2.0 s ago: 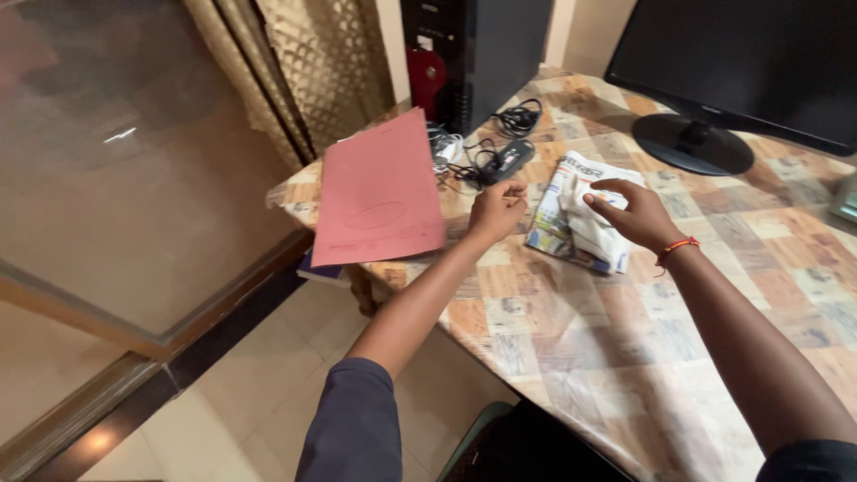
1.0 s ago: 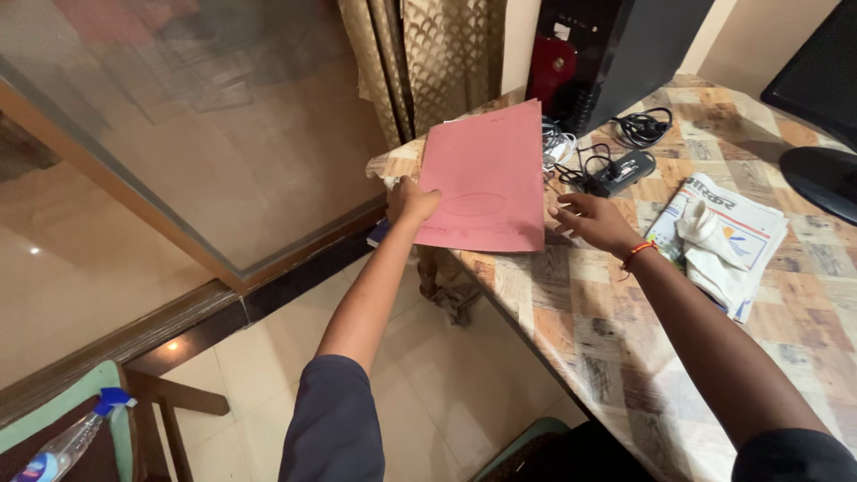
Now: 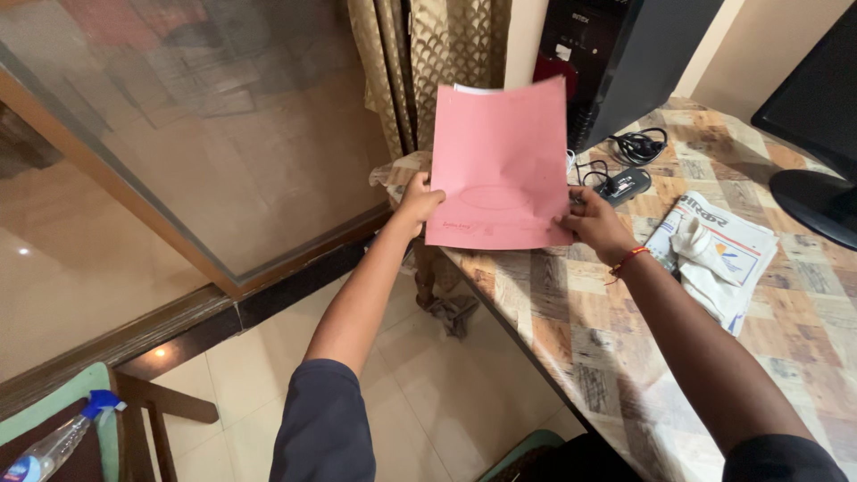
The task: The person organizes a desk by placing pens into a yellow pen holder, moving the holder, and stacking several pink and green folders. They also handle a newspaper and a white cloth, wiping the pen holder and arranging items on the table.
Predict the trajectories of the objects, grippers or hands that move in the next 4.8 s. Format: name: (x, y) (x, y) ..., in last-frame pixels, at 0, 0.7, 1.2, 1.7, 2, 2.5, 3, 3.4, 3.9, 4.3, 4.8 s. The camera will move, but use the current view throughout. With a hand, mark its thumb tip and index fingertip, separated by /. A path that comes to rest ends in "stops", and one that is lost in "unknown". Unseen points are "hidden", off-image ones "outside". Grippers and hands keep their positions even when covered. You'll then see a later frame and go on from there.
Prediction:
pink paper folder: (499, 169) (650, 201) (791, 252) outside outside outside outside outside outside outside outside
left hand: (443, 195)/(436, 178) (566, 221)/(566, 190) (664, 260)/(659, 229) (762, 327)/(751, 282) (823, 368)/(814, 319) outside outside outside outside outside outside
right hand: (560, 217)/(562, 195) (700, 230)/(706, 211) (835, 291)/(849, 263) outside outside outside outside outside outside outside outside

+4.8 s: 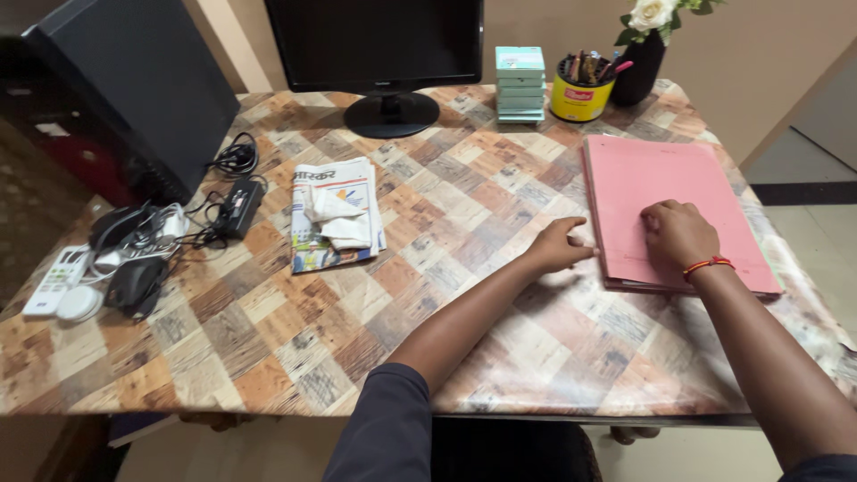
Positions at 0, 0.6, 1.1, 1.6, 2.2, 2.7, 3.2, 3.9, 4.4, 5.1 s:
folded newspaper: (336, 214) (336, 214) (336, 214) (325, 209) (294, 195) (258, 149) (370, 151) (490, 168) (579, 184) (665, 206)
white cloth: (339, 217) (339, 217) (339, 217) (325, 220) (345, 210) (352, 211) (357, 211) (364, 211) stops
left hand: (594, 255)/(581, 222) (416, 214)/(403, 196) (296, 233)/(267, 226) (293, 236)/(284, 231) (272, 236)/(263, 219) (251, 210)/(233, 192) (341, 205)/(334, 185) (458, 215)/(460, 211) (546, 235)/(532, 205) (631, 261)/(620, 225)
right hand: (653, 225)/(645, 219) (492, 227)/(492, 217) (382, 232)/(382, 215) (338, 252)/(325, 229) (370, 225)/(366, 217) (371, 219)/(367, 207) (400, 179)/(398, 180) (525, 199)/(522, 191) (614, 210)/(615, 204) (701, 235)/(720, 213)

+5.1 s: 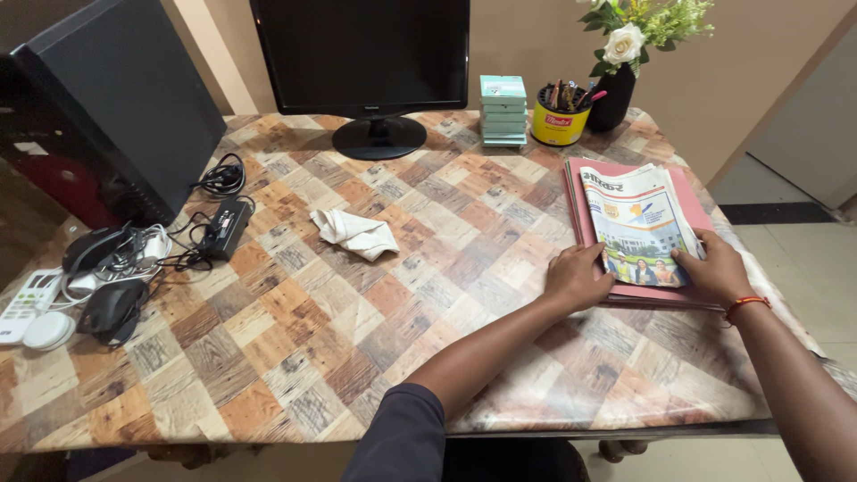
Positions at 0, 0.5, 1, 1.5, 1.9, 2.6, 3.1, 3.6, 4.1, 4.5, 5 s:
left hand: (612, 277)/(600, 243) (625, 282)/(601, 236) (622, 282)/(594, 232) (623, 286)/(600, 243) (625, 290)/(603, 255) (616, 293)/(595, 255) (614, 296)/(596, 256) (606, 288)/(598, 251) (574, 204)/(564, 194) (580, 134)/(541, 112) (576, 121)/(527, 104)
right hand: (674, 252)/(689, 231) (685, 260)/(701, 248) (685, 263)/(699, 250) (661, 247)/(678, 215) (601, 239)/(604, 215) (553, 220)/(569, 189) (544, 204)/(563, 176) (541, 184)/(570, 156) (558, 145)/(593, 131) (572, 131)/(595, 116) (574, 122)/(586, 106)

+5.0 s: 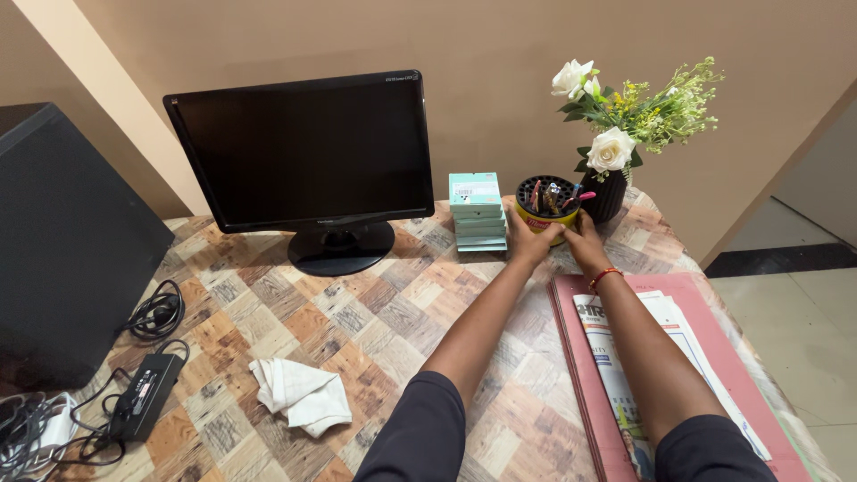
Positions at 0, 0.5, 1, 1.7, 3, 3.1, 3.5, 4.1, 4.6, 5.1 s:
white cloth: (301, 394) (301, 394) (301, 394) (301, 394) (301, 394) (301, 394) (308, 391) (304, 415) (345, 432) (416, 417)
yellow pen holder with pens: (546, 209) (543, 212) (552, 217) (493, 309) (360, 368) stops
left hand: (561, 225)/(503, 203) (558, 229)/(506, 210) (571, 244)/(514, 219) (508, 346)/(464, 302) (345, 370)/(320, 340) (327, 368)/(305, 339) (296, 400)/(293, 372) (287, 393)/(283, 385) (302, 389)/(318, 380) (377, 406)/(373, 393)
right hand: (560, 223)/(571, 201) (563, 218)/(568, 205) (575, 229)/(577, 210) (521, 317)/(524, 288) (352, 464)/(385, 387) (342, 479)/(365, 400) (299, 458)/(303, 390) (325, 456)/(329, 438) (400, 434)/(376, 409) (422, 426)/(418, 406)

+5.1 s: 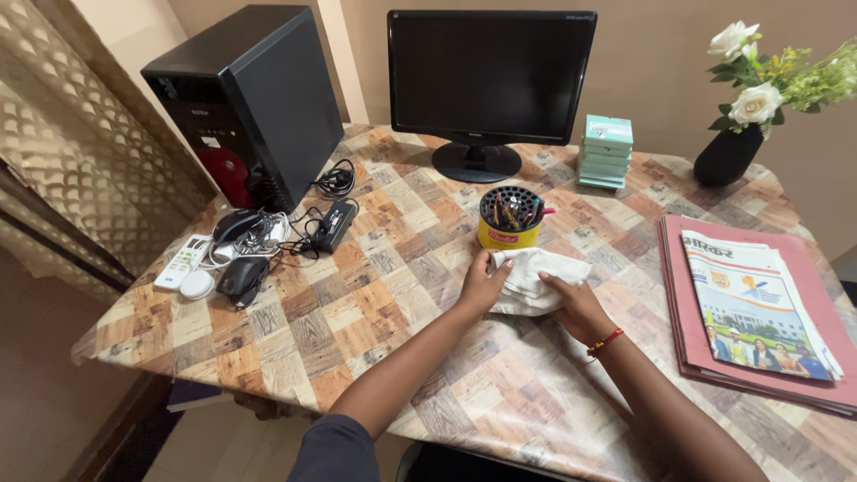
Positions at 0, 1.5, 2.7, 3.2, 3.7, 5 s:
white cloth: (534, 280) (557, 237) (549, 240) (569, 236) (563, 237) (579, 240)
yellow pen holder with pens: (509, 222) (508, 216) (505, 220) (523, 235) (515, 223) (523, 223)
left hand: (509, 261)/(505, 255) (525, 244)/(475, 199) (519, 240)/(476, 203) (525, 261)/(498, 207) (510, 248)/(478, 204) (500, 242)/(488, 214)
right hand: (545, 276)/(541, 268) (543, 240)/(546, 233) (540, 245)/(541, 238) (566, 240)/(560, 237) (554, 239)/(552, 238) (549, 261)/(565, 238)

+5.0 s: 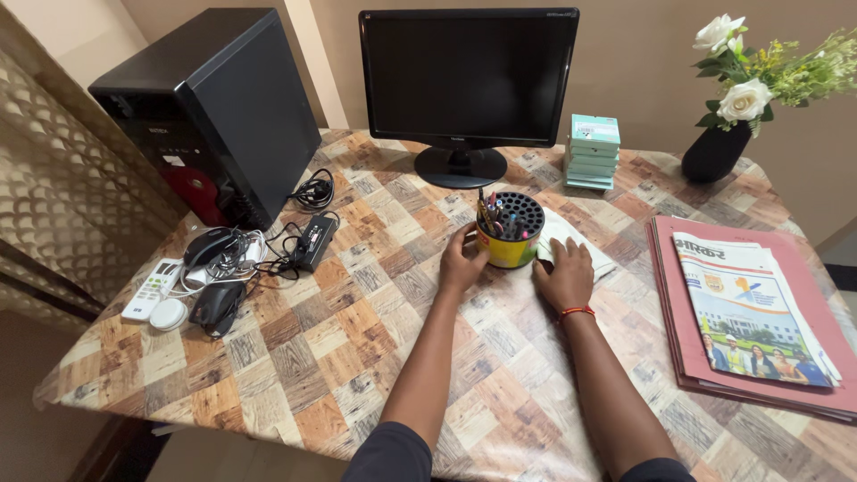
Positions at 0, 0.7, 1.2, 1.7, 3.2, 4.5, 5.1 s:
white cloth: (569, 244) (573, 251) (573, 251) (573, 251) (517, 342) (514, 335) (512, 320)
left hand: (487, 251)/(473, 221) (500, 274)/(471, 242) (511, 304)/(505, 288) (518, 305)/(512, 290) (502, 293)/(491, 271) (499, 305)/(474, 272) (510, 285)/(502, 265)
right hand: (538, 266)/(554, 242) (543, 268)/(545, 248) (553, 298)/(556, 286) (555, 299)/(558, 290) (555, 311)/(558, 302) (544, 317)/(548, 302) (498, 343)/(513, 281)

